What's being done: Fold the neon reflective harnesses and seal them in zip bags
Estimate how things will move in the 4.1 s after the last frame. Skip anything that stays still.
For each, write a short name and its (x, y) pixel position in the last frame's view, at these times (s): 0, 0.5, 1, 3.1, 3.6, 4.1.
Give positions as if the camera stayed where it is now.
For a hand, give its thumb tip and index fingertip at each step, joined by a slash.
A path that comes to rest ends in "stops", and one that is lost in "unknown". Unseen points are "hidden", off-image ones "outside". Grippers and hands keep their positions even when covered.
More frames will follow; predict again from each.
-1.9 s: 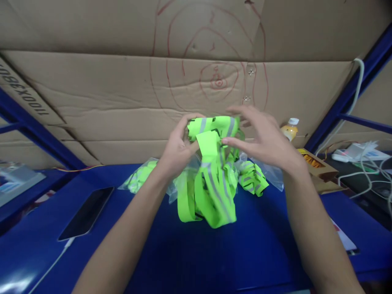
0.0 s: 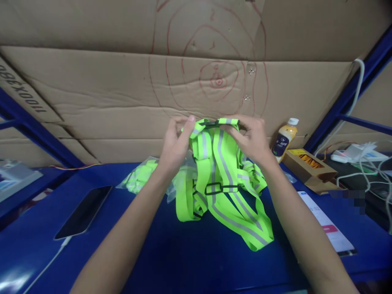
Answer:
neon reflective harness with black buckle: (223, 171) (230, 179) (222, 180) hidden hidden (208, 191)
left hand: (195, 117)/(193, 118) (220, 144)/(217, 137) (209, 136)/(206, 136) unknown
right hand: (223, 126)/(218, 126) (229, 114)/(220, 136) (209, 155)/(204, 118) unknown

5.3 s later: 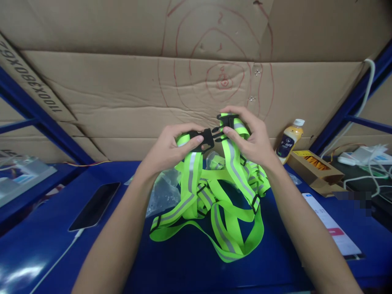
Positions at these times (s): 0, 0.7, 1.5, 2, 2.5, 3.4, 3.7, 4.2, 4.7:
neon reflective harness with black buckle: (214, 188) (213, 188) (214, 182) (216, 182) (215, 166) (218, 154) (209, 150) (215, 146) (207, 140)
left hand: (208, 139)/(210, 137) (211, 139)/(213, 138) (207, 132)/(205, 130) (219, 130)/(213, 123) (216, 132)/(211, 119) (208, 117)/(215, 127) (212, 133)/(203, 113) (224, 147)/(216, 128) (213, 142)/(208, 119)
right hand: (222, 130)/(218, 114) (216, 131)/(218, 121) (221, 149)/(213, 141) (233, 138)/(227, 130) (223, 143)/(217, 125) (223, 139)/(215, 121) (217, 148)/(212, 113) (235, 136)/(224, 130) (221, 150)/(211, 121)

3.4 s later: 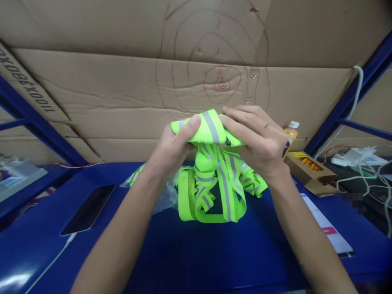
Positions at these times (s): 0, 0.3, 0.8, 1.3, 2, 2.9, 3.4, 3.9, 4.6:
neon reflective harness with black buckle: (216, 155) (207, 151) (213, 147) (206, 141) (224, 136) (214, 143) (217, 143) (220, 137) (209, 146)
left hand: (206, 119)/(213, 129) (210, 134)/(201, 115) (222, 148)/(214, 129) (211, 143)/(206, 120) (222, 154)/(210, 130) (216, 154)/(210, 124) (222, 157)/(213, 125) (212, 121)/(219, 127) (212, 122)/(216, 136)
right hand: (221, 141)/(213, 123) (215, 149)/(210, 115) (232, 137)/(222, 131) (219, 151)/(209, 123) (231, 146)/(227, 134) (222, 163)/(214, 122) (223, 169)/(213, 139) (224, 155)/(220, 137) (224, 146)/(208, 132)

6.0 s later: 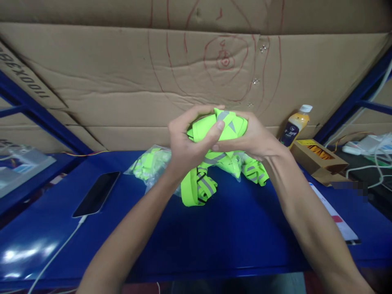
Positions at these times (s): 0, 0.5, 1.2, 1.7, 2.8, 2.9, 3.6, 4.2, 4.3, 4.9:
neon reflective harness with black buckle: (219, 131) (243, 116) (244, 116) (236, 121) (230, 131) (231, 131) (228, 129) (222, 134) stops
clear zip bag: (164, 180) (164, 180) (201, 133) (201, 135) (206, 140) (207, 139) (208, 134) (206, 138) stops
right hand: (209, 153)/(211, 128) (240, 119)/(241, 107) (239, 125)/(242, 107) (225, 133)/(234, 114) (223, 124)/(224, 118) (224, 124)/(227, 117) (223, 111)/(228, 117) (220, 135)/(215, 136) (220, 137)/(215, 143) (222, 141)/(214, 134)

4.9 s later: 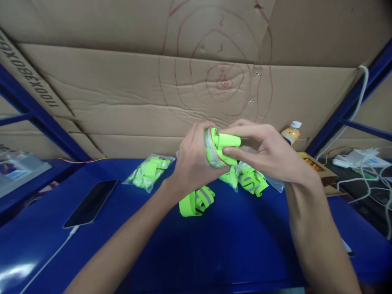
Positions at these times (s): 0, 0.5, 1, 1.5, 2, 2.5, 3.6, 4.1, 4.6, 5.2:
neon reflective harness with black buckle: (219, 147) (219, 140) (213, 148) (200, 152) (196, 153) (195, 158) (199, 170) (202, 172) (201, 183) (239, 173)
clear zip bag: (208, 149) (210, 147) (207, 151) (200, 172) (197, 171) (194, 173) (195, 184) (200, 178) (199, 181) (240, 171)
left hand: (225, 161)/(218, 131) (230, 152)/(212, 122) (225, 161)/(215, 127) (189, 127)/(218, 134) (178, 109)/(211, 121) (193, 127)/(202, 127) (213, 175)/(215, 152) (221, 168)/(223, 130) (210, 145)/(222, 120) (224, 143)/(230, 137)
right hand: (222, 152)/(214, 146) (221, 138)/(217, 131) (215, 146)/(220, 152) (212, 159)/(205, 152) (214, 153)/(214, 153) (210, 158)/(212, 159) (218, 168)/(221, 153) (212, 160)/(205, 152) (221, 179)/(224, 169) (237, 156)/(256, 141)

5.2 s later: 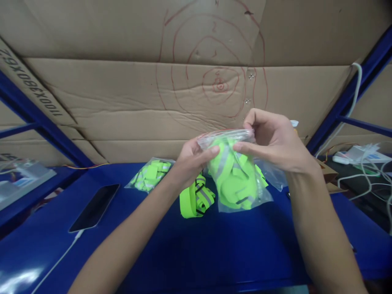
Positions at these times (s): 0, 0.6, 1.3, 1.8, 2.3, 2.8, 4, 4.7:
neon reflective harness with black buckle: (235, 173) (210, 160) (208, 162) (213, 162) (216, 166) (214, 169) (221, 174) (220, 172)
clear zip bag: (236, 171) (212, 159) (210, 160) (213, 160) (216, 164) (214, 165) (221, 169) (219, 168)
left hand: (219, 145)/(226, 139) (193, 124)/(196, 140) (193, 122)/(196, 143) (201, 127)/(203, 135) (207, 129)/(206, 139) (208, 129)/(204, 141) (228, 144)/(224, 149) (226, 146)/(222, 147)
right hand: (231, 157)/(250, 142) (225, 126)/(236, 136) (219, 140)/(228, 140) (221, 137)/(228, 134) (219, 135)/(225, 140) (212, 143)/(224, 150) (222, 148)/(227, 151) (225, 150)/(229, 153)

